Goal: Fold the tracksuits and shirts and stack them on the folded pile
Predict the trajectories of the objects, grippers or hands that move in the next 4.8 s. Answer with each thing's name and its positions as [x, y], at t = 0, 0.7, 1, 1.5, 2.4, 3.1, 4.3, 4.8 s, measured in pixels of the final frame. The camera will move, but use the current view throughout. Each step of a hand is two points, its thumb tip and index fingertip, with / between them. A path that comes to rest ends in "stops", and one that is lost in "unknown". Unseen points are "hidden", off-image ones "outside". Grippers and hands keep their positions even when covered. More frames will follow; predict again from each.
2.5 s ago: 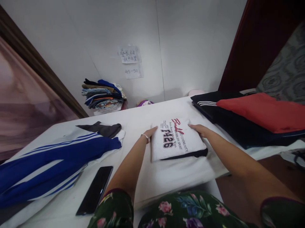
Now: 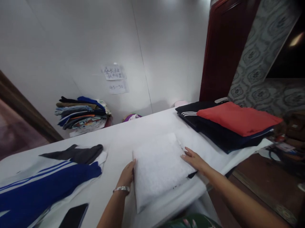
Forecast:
white printed sweatshirt: [160, 166] [158, 165] [159, 167] [159, 169] [156, 166] [176, 108] [196, 104] [196, 106]
right hand: [182, 154]/[184, 147] [179, 152]/[175, 143] [184, 152]/[182, 146] [182, 154]/[182, 140] [181, 150]/[180, 138] [202, 96]/[203, 85] [209, 107]/[207, 104] [208, 109]/[206, 107]

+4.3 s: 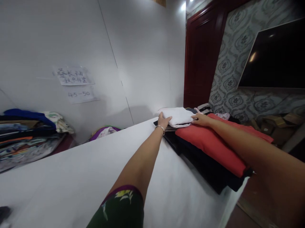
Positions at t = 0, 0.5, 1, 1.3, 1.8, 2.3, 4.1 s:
white printed sweatshirt: [177, 117] [177, 119] [176, 123] stops
left hand: [172, 119]/[164, 113] [175, 130]/[168, 125] [162, 176]/[160, 172] [128, 220]/[129, 210] outside outside [141, 220]/[149, 206]
right hand: [191, 122]/[190, 118] [191, 125]/[189, 121] [185, 135]/[181, 132] outside/[154, 217] outside outside [140, 212]/[129, 225]

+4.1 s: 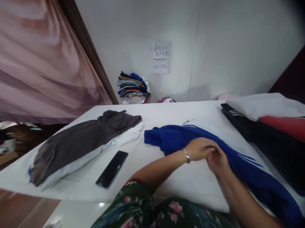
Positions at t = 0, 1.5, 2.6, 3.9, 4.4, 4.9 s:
blue and white track jacket: [214, 149] [194, 151] [195, 160] [182, 163] [190, 140] [195, 128]
left hand: [214, 150]/[219, 148] [173, 183]/[164, 185] [185, 168]/[178, 146] [140, 124]/[141, 123] unknown
right hand: [210, 148]/[198, 150] [212, 149]/[206, 145] [181, 183]/[176, 179] [225, 115]/[223, 114] unknown

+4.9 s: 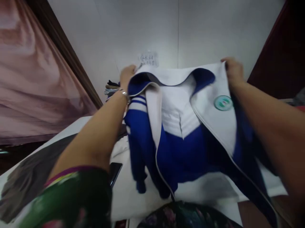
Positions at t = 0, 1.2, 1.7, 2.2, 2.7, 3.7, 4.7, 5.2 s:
blue and white track jacket: [186, 130] [184, 134] [181, 151] [182, 153] [182, 153] [184, 151] stops
left hand: [144, 78]/[138, 77] [163, 155]/[166, 151] [155, 166]/[155, 157] [129, 141]/[132, 137] [164, 147]/[161, 149] [154, 137]/[154, 136] [161, 159]/[156, 159] [160, 163]/[155, 159]
right hand: [222, 68]/[225, 63] [197, 154]/[188, 152] [190, 175]/[183, 170] [170, 153]/[168, 147] [171, 134]/[169, 132] [173, 123]/[175, 120] [183, 170]/[178, 163] [190, 182]/[184, 169]

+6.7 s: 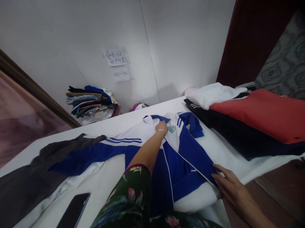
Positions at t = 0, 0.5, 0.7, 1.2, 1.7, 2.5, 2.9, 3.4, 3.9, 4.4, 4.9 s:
blue and white track jacket: [167, 158] [166, 152] [163, 149] [163, 154] [164, 156] [163, 159] [165, 159] [164, 158] [166, 158] [165, 158] [168, 159]
left hand: [169, 126]/[166, 123] [159, 106]/[158, 107] [156, 109]/[154, 109] [155, 121]/[153, 120] [173, 166]/[174, 159] [162, 134]/[160, 129] [161, 135]/[159, 130] [159, 136]/[159, 130] [159, 135]/[159, 130] [160, 135]/[159, 130] [179, 116]/[175, 114]
right hand: [217, 184]/[209, 175] [203, 181]/[194, 163] [187, 185]/[176, 169] [194, 154]/[192, 149] [202, 158]/[200, 150] [185, 195]/[177, 176] [193, 155]/[188, 145] [203, 109]/[200, 107] [219, 90]/[218, 87] [200, 90]/[200, 87] [173, 105]/[171, 97]

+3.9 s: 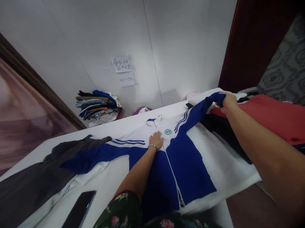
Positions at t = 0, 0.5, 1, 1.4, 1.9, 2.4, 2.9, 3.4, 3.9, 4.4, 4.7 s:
blue and white track jacket: [168, 160] [167, 159] [170, 159] [171, 157] [174, 159] [174, 159] [175, 159] [175, 158] [158, 165] stops
left hand: [162, 137]/[162, 133] [162, 137]/[162, 133] [181, 119]/[177, 117] [172, 101]/[176, 104] [179, 95]/[180, 97] [179, 96]/[179, 98] [180, 95]/[180, 97] [176, 95]/[177, 96] [137, 128]/[140, 127] [135, 133]/[140, 133] [154, 135]/[156, 137]
right hand: [218, 95]/[218, 93] [201, 94]/[201, 92] [176, 108]/[174, 101] [196, 149]/[195, 148] [192, 153]/[197, 154] [194, 156]/[187, 152] [197, 159]/[202, 162] [199, 168]/[194, 158] [184, 177]/[180, 171] [175, 181]/[175, 171] [183, 186]/[177, 181]

